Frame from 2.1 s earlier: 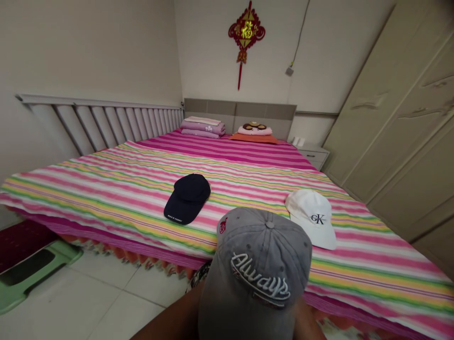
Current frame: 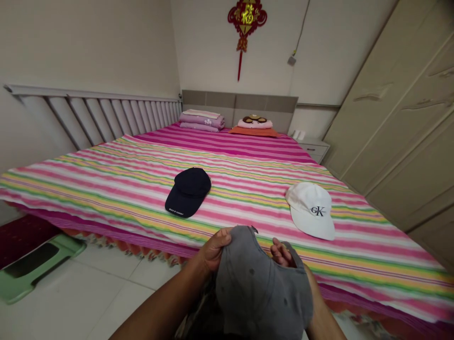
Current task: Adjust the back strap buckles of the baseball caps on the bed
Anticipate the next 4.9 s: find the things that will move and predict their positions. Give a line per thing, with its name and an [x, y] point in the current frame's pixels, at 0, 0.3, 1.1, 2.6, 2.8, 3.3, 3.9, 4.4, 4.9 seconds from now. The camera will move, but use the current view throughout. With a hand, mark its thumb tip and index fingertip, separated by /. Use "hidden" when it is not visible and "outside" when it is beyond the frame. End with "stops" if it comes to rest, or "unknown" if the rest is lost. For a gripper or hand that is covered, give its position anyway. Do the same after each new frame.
grey "Always" baseball cap: [261, 286] [259, 296] [248, 305] [246, 318] [245, 317] [244, 315] [245, 316] [247, 319] [247, 319]
left hand: [231, 238]/[244, 235] [233, 248]/[245, 244] [233, 250]/[236, 240] [244, 251]/[244, 245] [243, 250]/[244, 244] [241, 248]/[241, 244] [244, 252]/[245, 246] [248, 248]/[243, 254] [248, 253]/[242, 257]
right hand: [281, 244]/[276, 240] [308, 252]/[298, 248] [288, 262]/[279, 255] [255, 249]/[258, 258] [252, 247]/[255, 258] [249, 250]/[250, 255] [250, 252]/[256, 251] [250, 254]/[253, 250] [246, 263]/[249, 258]

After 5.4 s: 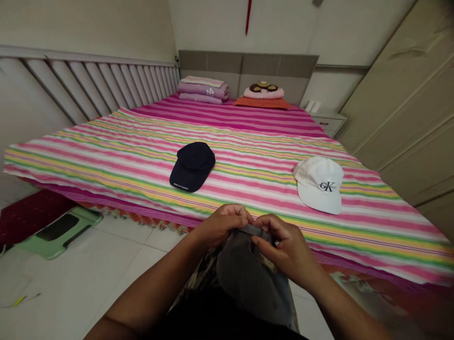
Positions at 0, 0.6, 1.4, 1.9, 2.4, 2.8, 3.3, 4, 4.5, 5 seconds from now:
left hand: [248, 224]/[247, 226] [260, 231]/[256, 231] [258, 236]/[259, 234] [257, 237]/[255, 232] [257, 236]/[253, 234] [258, 234]/[255, 235] [258, 235]/[255, 235] [254, 233]/[250, 233] [256, 226]/[251, 231] [246, 223]/[240, 226]
right hand: [255, 237]/[254, 231] [262, 225]/[267, 230] [264, 219]/[265, 223] [261, 230]/[267, 233] [262, 234]/[267, 236] [260, 235]/[268, 237] [264, 234]/[268, 236] [256, 239]/[255, 231] [257, 237]/[255, 227] [261, 238]/[264, 235]

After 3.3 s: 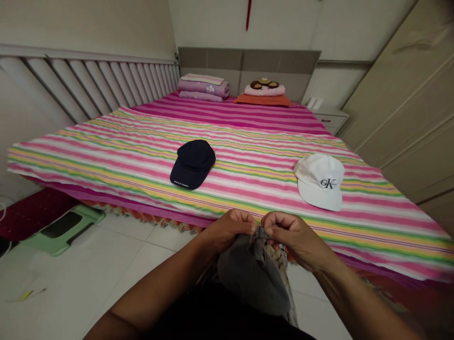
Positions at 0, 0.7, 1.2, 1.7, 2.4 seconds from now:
grey "Always" baseball cap: [253, 274] [252, 277] [252, 272] [253, 271] [253, 264]
left hand: [257, 230]/[254, 230] [253, 229]/[249, 229] [255, 222]/[250, 227] [246, 219]/[240, 222] [256, 213]/[253, 225]
right hand: [263, 229]/[267, 232] [256, 235]/[255, 227] [257, 233]/[255, 223] [260, 234]/[263, 231] [264, 222]/[270, 237]

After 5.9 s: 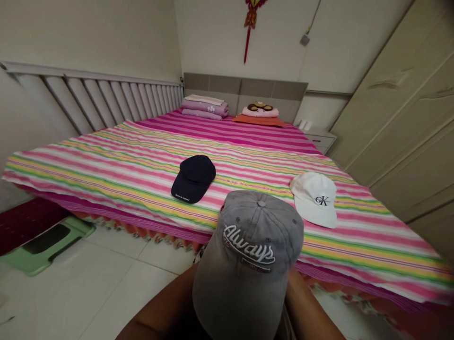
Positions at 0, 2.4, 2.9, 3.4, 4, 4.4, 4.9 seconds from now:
grey "Always" baseball cap: hidden [256, 224] [273, 197] [277, 188] [276, 190] [276, 191] [276, 194]

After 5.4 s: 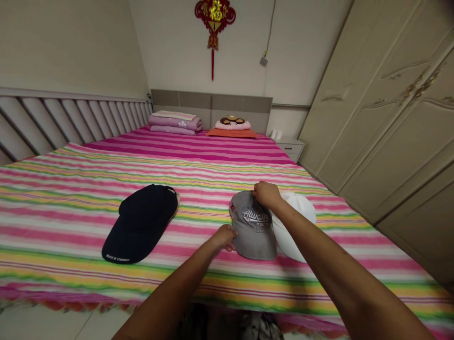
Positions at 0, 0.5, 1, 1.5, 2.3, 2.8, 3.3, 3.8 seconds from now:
navy baseball cap: [143, 221] [143, 221] [143, 221] [143, 221] [128, 222] [123, 229] stops
left hand: [240, 234]/[236, 235] [238, 234]/[238, 235] [213, 263]/[214, 248] [132, 259]/[133, 261] [109, 245]/[115, 236] [105, 264]/[100, 276] [102, 259]/[97, 267] [100, 262]/[95, 271]
right hand: [252, 192]/[256, 191] [253, 193]/[257, 193] [256, 268]/[261, 280] [239, 336]/outside [235, 333]/outside [234, 332]/outside [234, 334]/outside [234, 336]/outside

